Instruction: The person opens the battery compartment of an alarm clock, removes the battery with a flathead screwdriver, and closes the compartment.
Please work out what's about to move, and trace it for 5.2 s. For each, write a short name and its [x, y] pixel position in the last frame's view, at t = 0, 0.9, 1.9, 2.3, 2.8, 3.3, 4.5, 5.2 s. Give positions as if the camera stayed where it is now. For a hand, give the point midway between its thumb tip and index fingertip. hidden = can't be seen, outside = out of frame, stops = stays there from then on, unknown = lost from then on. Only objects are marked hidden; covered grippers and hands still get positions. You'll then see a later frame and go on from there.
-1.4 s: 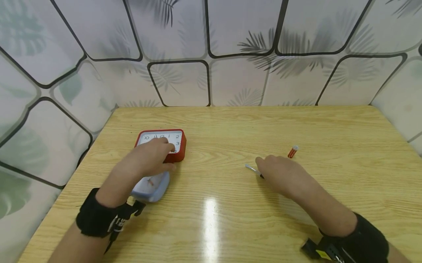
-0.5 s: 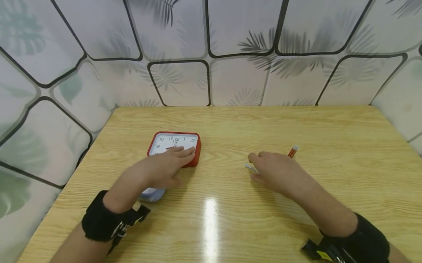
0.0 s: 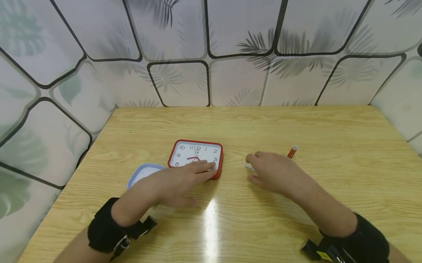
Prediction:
red alarm clock: [196, 159] [221, 178] [221, 180] [223, 180] [224, 179] [223, 178] [220, 165] [228, 160]
left hand: [208, 187] [218, 223] [217, 180] [220, 179] [221, 176] [219, 175] [214, 163] [217, 160]
right hand: [250, 173] [238, 179] [237, 176] [233, 174] [228, 174] [225, 176] [230, 167] [236, 161]

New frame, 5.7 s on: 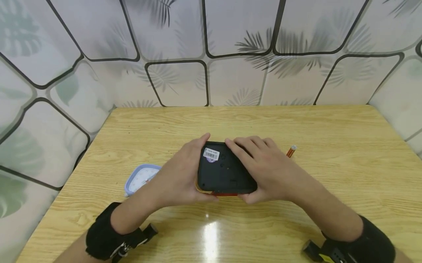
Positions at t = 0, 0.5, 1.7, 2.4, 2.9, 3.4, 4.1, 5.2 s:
red alarm clock: [227, 169] [223, 184] [226, 194] [231, 194] stops
black battery cover: [231, 176] [228, 189] [230, 199] hidden hidden hidden hidden hidden
left hand: [215, 166] [212, 182] [215, 193] [219, 190] stops
right hand: [232, 169] [228, 182] [230, 193] [230, 203] [229, 201] [229, 199] [230, 199] [234, 194]

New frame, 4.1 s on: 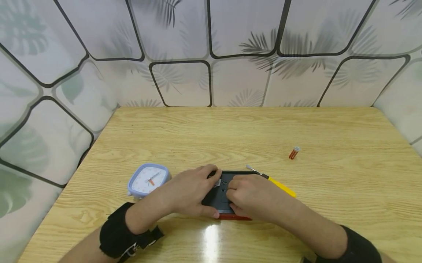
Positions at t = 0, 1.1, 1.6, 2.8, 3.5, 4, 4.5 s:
yellow-handled flathead screwdriver: [273, 180] [273, 180] [273, 180] [273, 180] [274, 190] [265, 175] [251, 163]
right hand: [232, 200] [237, 195] [256, 170] [268, 173] [269, 186] [269, 180] [249, 165]

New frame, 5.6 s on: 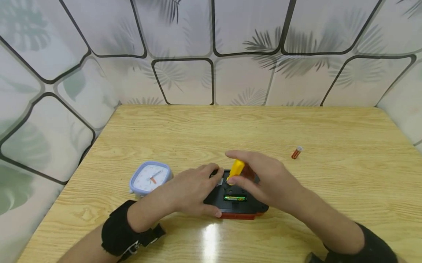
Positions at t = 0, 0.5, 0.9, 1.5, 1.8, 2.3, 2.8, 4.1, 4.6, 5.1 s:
yellow-handled flathead screwdriver: [235, 173] [230, 180] [227, 180] [229, 179] [225, 180] [225, 183] [224, 183] [222, 181] [223, 180] [226, 181]
left hand: [223, 190] [223, 190] [228, 185] [232, 180] [229, 184] [229, 175] [230, 175] [229, 189] stops
right hand: [229, 167] [222, 179] [222, 180] [224, 174] [222, 177] [222, 177] [223, 179] [222, 177] [223, 176] [237, 183]

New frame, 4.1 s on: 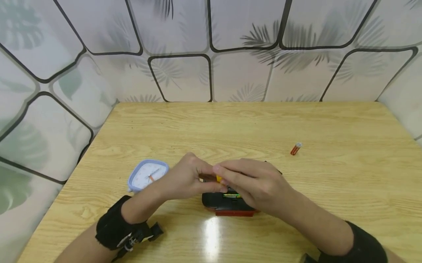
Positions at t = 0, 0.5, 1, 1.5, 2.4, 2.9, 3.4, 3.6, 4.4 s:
yellow-handled flathead screwdriver: [220, 180] [221, 178] [223, 179] [223, 179] [214, 184] [210, 185] [207, 186] [202, 184] [197, 171]
left hand: [227, 187] [227, 186] [227, 188] [228, 182] [213, 184] [208, 188] [204, 188] [194, 184] [186, 167]
right hand: [219, 176] [219, 175] [235, 180] [245, 190] stops

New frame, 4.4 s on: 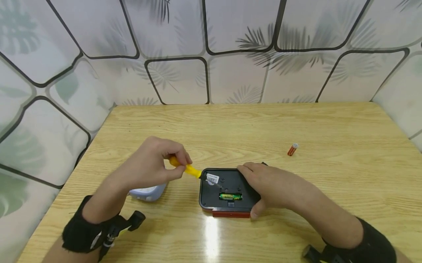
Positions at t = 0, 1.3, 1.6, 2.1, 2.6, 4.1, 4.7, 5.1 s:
yellow-handled flathead screwdriver: [194, 172] [221, 167] [227, 163] [232, 159] [249, 152] hidden [282, 178] [282, 178]
left hand: [183, 169] [203, 168] [204, 169] [211, 175] [219, 188] [213, 190] stops
right hand: [242, 192] [225, 169] [235, 164] [241, 155] [245, 145] [256, 170] [222, 201] [226, 198]

